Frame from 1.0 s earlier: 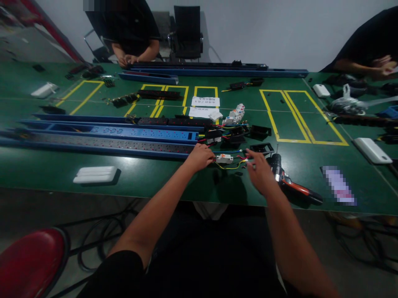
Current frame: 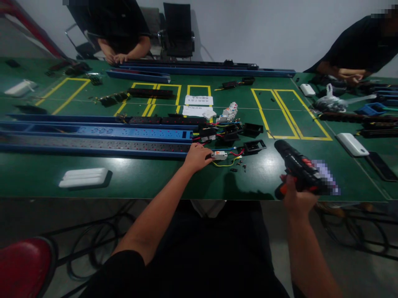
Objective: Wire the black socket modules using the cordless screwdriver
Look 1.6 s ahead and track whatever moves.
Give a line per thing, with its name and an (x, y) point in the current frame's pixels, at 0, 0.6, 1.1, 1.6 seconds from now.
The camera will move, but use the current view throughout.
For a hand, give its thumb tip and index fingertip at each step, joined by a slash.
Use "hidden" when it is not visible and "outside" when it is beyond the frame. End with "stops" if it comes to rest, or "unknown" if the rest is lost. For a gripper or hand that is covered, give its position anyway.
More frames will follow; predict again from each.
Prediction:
black and orange cordless screwdriver: (298, 171) (267, 151) (247, 143) (244, 140)
right hand: (285, 176)/(291, 170) (255, 163)/(259, 158) (246, 160)/(251, 155) (243, 155)/(254, 155)

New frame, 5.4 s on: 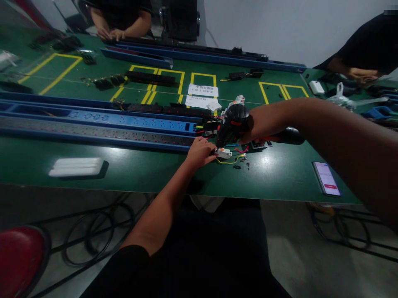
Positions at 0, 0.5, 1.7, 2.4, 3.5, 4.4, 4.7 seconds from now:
black and orange cordless screwdriver: hidden (289, 153) (262, 183) stops

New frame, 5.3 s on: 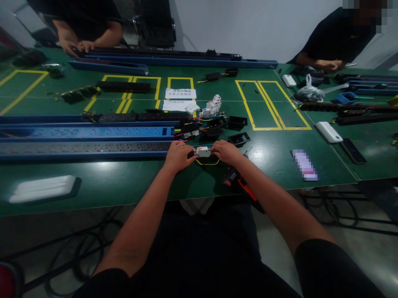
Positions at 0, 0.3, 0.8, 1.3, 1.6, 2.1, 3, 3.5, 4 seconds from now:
black and orange cordless screwdriver: (238, 179) (238, 179) (238, 179) (240, 179) (240, 178) (272, 167) (243, 140) (219, 126) (220, 126)
left hand: (197, 156)/(194, 153) (198, 156)/(194, 153) (208, 155)/(206, 145) (216, 153)/(212, 151) (215, 154)/(213, 153) (214, 157)/(213, 155) stops
right hand: (214, 153)/(212, 153) (220, 152)/(217, 148) (246, 190)/(250, 177) (241, 189)/(246, 176) (242, 189)/(244, 175) (260, 177)/(257, 167) (238, 155)/(241, 150) (221, 123)/(236, 127) (220, 128)/(233, 125)

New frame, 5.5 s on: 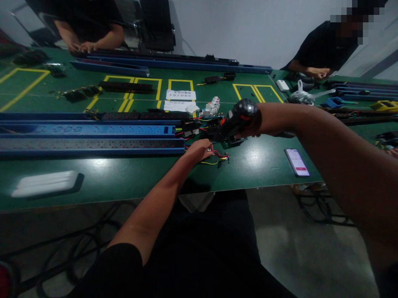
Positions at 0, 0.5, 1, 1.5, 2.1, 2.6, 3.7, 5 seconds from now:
black and orange cordless screwdriver: (241, 119) (260, 175) (250, 174) stops
white wired breaker module: (208, 150) (206, 149) (207, 149) (205, 148) (204, 149) (203, 150) (201, 153) (205, 151)
black plastic module cover: (211, 133) (211, 133) (211, 133) (211, 133) (210, 132) (198, 139) (200, 147) (204, 147)
left hand: (214, 152)/(211, 151) (208, 153)/(211, 149) (209, 152)/(209, 147) (203, 154)/(201, 145) (200, 154)/(199, 149) (199, 154)/(198, 148) (197, 155)/(197, 140) (203, 152)/(204, 145)
right hand: (238, 138)/(238, 133) (267, 187)/(257, 172) (259, 183)/(250, 168) (255, 166)/(251, 153) (217, 134)/(217, 132) (206, 144)/(206, 142) (210, 154)/(200, 139) (209, 161)/(214, 160)

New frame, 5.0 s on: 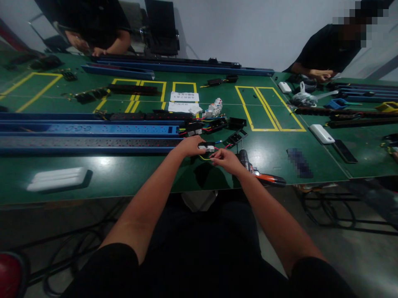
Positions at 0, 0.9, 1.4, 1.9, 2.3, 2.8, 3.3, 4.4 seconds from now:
left hand: (206, 151)/(206, 144) (205, 152)/(207, 142) (202, 154)/(207, 145) (205, 154)/(207, 145) stops
right hand: (211, 159)/(216, 158) (211, 152)/(209, 148) (208, 150)/(208, 148) (209, 150)/(209, 145) (210, 150)/(209, 147) (232, 160)/(230, 160) (233, 160)/(232, 156) (235, 162)/(233, 163)

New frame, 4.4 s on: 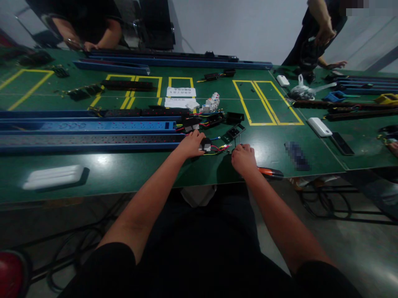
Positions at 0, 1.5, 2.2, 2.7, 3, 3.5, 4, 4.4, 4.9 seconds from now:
small black clip: hidden hidden (222, 162) (216, 177) (215, 177) (205, 165) (205, 166) (208, 169) (208, 169)
left hand: (203, 152)/(205, 138) (205, 155)/(207, 139) (213, 162)/(216, 156) (213, 179)/(216, 176) (213, 176)/(213, 176) (206, 165)/(206, 165) (205, 167)/(206, 167) (206, 169)/(207, 168) (207, 170)/(207, 170)
right hand: (233, 157)/(231, 157) (233, 154)/(233, 155) (222, 162)/(222, 163) (215, 176)/(216, 179) (218, 176)/(216, 179) (219, 175)/(212, 169) (214, 177)/(211, 171) (211, 170)/(210, 170) (209, 168)/(208, 171)

